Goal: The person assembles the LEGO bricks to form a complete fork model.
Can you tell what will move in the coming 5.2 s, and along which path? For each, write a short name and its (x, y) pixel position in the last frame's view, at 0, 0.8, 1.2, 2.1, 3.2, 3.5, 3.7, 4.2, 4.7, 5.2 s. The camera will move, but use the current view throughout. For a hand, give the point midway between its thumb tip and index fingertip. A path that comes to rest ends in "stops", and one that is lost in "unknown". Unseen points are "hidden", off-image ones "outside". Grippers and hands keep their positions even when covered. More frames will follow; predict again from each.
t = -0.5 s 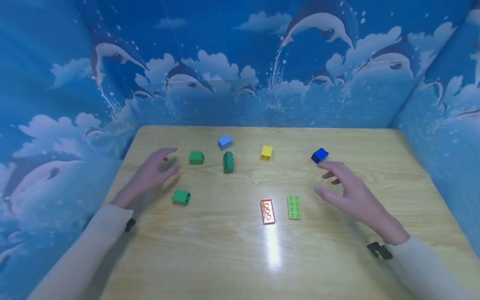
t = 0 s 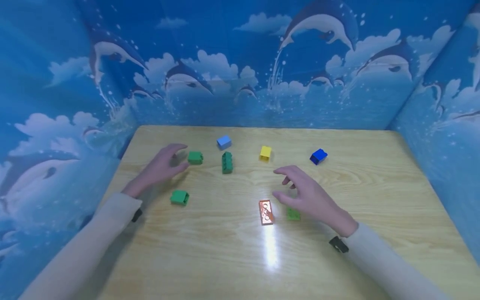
green square brick: (195, 157) (195, 157) (195, 157) (194, 159) (192, 164) (191, 166) (191, 168) (190, 171) stops
green square brick: (179, 197) (179, 197) (179, 197) (176, 199) (195, 193) (197, 190) (197, 184) (196, 173) (192, 166) (190, 165)
left hand: (186, 155) (196, 156) (198, 157) (197, 158) (191, 162) (190, 166) (190, 169) stops
right hand: (273, 183) (210, 191) (184, 198) (174, 201) (191, 192) (195, 189) (197, 184) (196, 173) (191, 166) (188, 162)

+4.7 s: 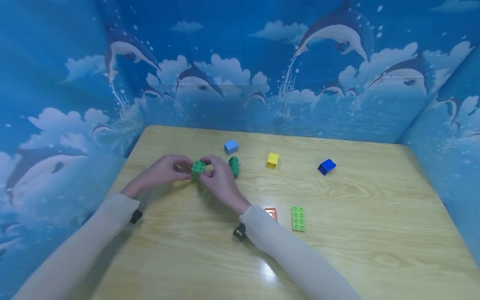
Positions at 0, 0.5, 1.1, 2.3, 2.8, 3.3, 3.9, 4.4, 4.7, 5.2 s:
orange flat plate: (271, 215) (271, 215) (271, 215) (271, 215) (271, 215) (271, 215) (271, 215) (271, 215) (278, 220) (280, 219)
left hand: (194, 172) (194, 172) (194, 172) (183, 183) (199, 193) (220, 197) (251, 205) (272, 219) (275, 222) (281, 221)
right hand: (198, 168) (195, 165) (193, 165) (214, 169) (239, 176) (268, 182) (294, 199) (299, 209) (297, 212) (297, 215)

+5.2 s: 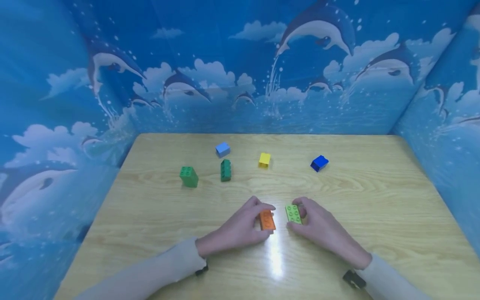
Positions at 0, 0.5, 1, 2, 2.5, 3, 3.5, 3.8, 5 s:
orange flat plate: (267, 220) (264, 215) (261, 212) stops
lime green flat plate: (293, 215) (295, 218) (295, 219) (294, 214) (290, 213) (284, 212) stops
left hand: (273, 221) (270, 221) (266, 215) (260, 213) (259, 212) (252, 212) stops
right hand: (289, 214) (290, 219) (292, 221) (294, 215) (291, 214) (287, 213) (285, 212) (285, 212) (305, 183)

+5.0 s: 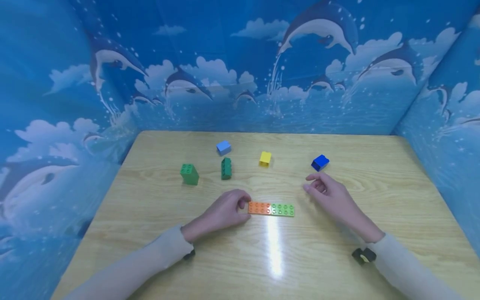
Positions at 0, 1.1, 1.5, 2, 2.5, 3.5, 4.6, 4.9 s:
dark blue square brick: (320, 163) (320, 163) (320, 163) (320, 163) (321, 167) (302, 194) (292, 206) (291, 206)
right hand: (305, 182) (326, 159) (324, 160) (322, 160) (322, 164) (304, 192) (294, 208) (293, 209)

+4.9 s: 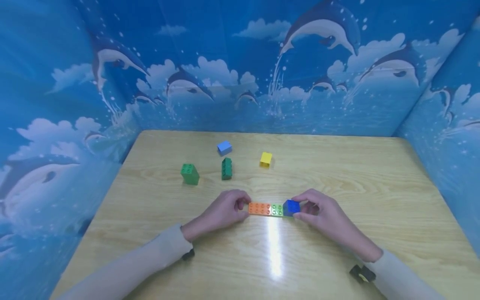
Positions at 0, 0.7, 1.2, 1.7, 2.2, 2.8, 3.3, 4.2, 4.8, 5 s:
right hand: (293, 210) (292, 211) (290, 209) (290, 202) (290, 185) (281, 165) (274, 157) (267, 159) (268, 164) (268, 166)

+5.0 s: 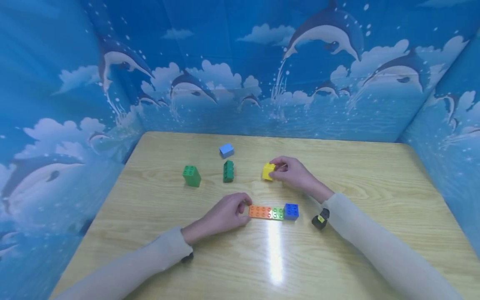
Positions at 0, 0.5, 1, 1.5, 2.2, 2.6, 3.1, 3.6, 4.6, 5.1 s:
yellow square brick: (269, 172) (270, 179) (273, 191) (274, 204) (275, 209) stops
left hand: (250, 213) (250, 213) (250, 212) (251, 212) (251, 213) (251, 213) (250, 213) (251, 198) (234, 142) (229, 145)
right hand: (270, 169) (271, 177) (273, 188) (274, 204) (274, 210) stops

